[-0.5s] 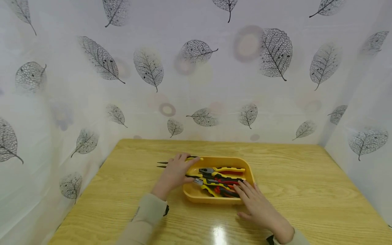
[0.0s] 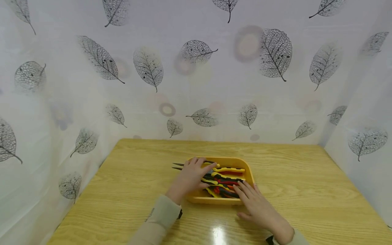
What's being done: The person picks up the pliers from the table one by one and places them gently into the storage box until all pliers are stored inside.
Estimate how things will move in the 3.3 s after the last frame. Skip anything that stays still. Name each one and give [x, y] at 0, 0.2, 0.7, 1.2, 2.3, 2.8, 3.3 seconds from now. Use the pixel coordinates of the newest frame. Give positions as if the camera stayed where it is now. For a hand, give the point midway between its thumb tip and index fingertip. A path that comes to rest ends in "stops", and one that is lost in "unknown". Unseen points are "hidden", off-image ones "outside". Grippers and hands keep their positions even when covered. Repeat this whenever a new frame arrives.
black and yellow needle-nose pliers: [196, 171] [201, 173] [209, 177] [211, 178] stops
left hand: [214, 176] [219, 178] [226, 184] [228, 185] [225, 186] stops

